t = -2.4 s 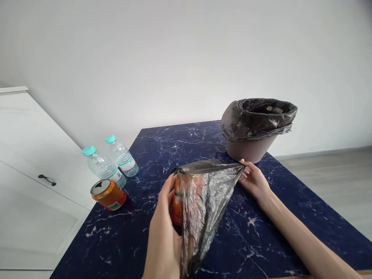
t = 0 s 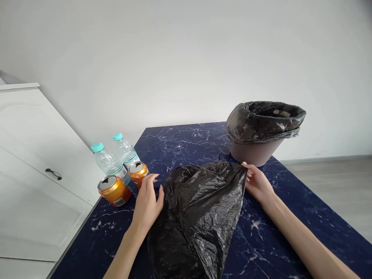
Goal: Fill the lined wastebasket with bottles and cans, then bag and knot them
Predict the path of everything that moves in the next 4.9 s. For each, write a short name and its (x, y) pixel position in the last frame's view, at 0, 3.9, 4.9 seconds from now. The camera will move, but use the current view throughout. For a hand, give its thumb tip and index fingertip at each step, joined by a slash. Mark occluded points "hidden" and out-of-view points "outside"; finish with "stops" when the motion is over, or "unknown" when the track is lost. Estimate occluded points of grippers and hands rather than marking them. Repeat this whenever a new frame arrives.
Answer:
loose black plastic bag: (196, 217) (196, 227) (208, 224)
left hand: (162, 187)/(161, 176) (159, 198)/(161, 180) (188, 263)/(192, 224)
right hand: (241, 165)/(248, 166) (216, 244)/(208, 209) (235, 262)/(230, 217)

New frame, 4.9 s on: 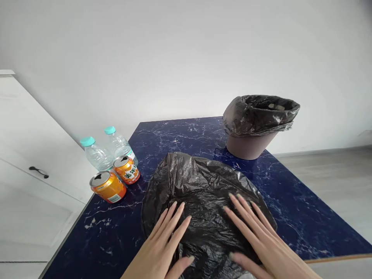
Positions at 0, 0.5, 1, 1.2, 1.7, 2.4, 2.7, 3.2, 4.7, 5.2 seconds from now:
loose black plastic bag: (205, 215) (204, 221) (206, 230) (210, 227) (213, 223) (213, 218) (211, 211) (204, 205) (197, 213) (201, 217)
right hand: (231, 249)/(226, 208) (262, 267)/(243, 242) (255, 229)/(251, 229) (244, 214)/(242, 221) (245, 202)/(240, 209) (237, 238)/(232, 205) (211, 217)/(210, 190) unknown

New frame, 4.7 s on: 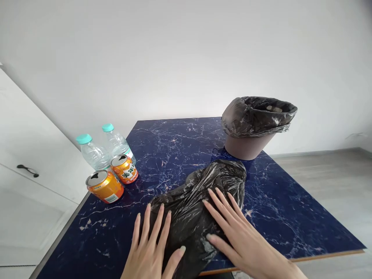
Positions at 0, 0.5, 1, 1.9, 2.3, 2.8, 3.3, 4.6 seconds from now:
loose black plastic bag: (198, 213) (201, 217) (214, 208) (206, 200) (203, 193) (202, 192) (261, 191) (280, 191)
right hand: (210, 238)/(205, 201) (201, 275)/(185, 258) (225, 199)/(211, 209) (218, 224)/(219, 189) (181, 204)/(183, 179) (194, 195)/(193, 177) (254, 197)/(244, 179) unknown

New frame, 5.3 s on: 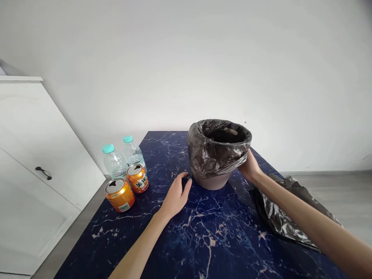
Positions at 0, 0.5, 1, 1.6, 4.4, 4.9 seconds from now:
wastebasket with black liner: (218, 153) (205, 163) (202, 164) stops
left hand: (190, 180)/(188, 174) (178, 173)/(180, 166) (184, 175)/(178, 163) (183, 173)/(178, 162) (183, 174)/(180, 162) (183, 171)/(180, 164)
right hand: (240, 144)/(232, 142) (234, 163)/(226, 163) (221, 173)/(220, 175) (221, 175)/(221, 179) stops

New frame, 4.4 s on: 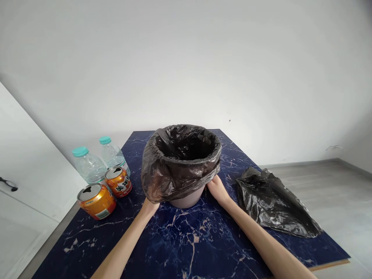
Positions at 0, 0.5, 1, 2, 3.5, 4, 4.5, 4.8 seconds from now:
right hand: (203, 175)/(205, 180) (203, 175)/(205, 180) (204, 175)/(205, 180) (204, 175)/(205, 180) (213, 167)/(211, 176) (217, 166)/(210, 177) stops

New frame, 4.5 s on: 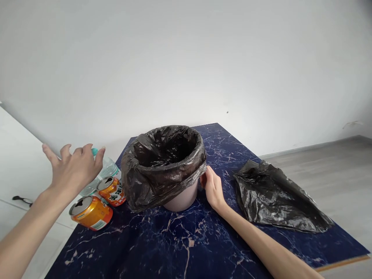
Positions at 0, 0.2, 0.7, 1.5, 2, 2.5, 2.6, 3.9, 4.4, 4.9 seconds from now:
clear water bottle with teal cap: (108, 168) (108, 167) (103, 138) (158, 126) (164, 146) (177, 157) stops
clear water bottle with teal cap: (87, 188) (87, 188) (87, 188) (87, 188) (87, 188) (87, 188) (87, 188) (58, 165) (127, 83) (171, 127)
left hand: (104, 152)/(92, 150) (104, 154)/(98, 148) (94, 138)/(86, 123) (152, 94)/(140, 55) (171, 121)/(172, 106) (177, 139)/(178, 137) (174, 138)/(176, 135) (68, 152)/(44, 145) (134, 90)/(123, 50) (188, 104)/(180, 99)
right hand: (208, 166)/(202, 180) (208, 167)/(202, 180) (207, 168)/(203, 181) (202, 168)/(200, 176) (201, 168)/(199, 176) (199, 169)/(199, 178) stops

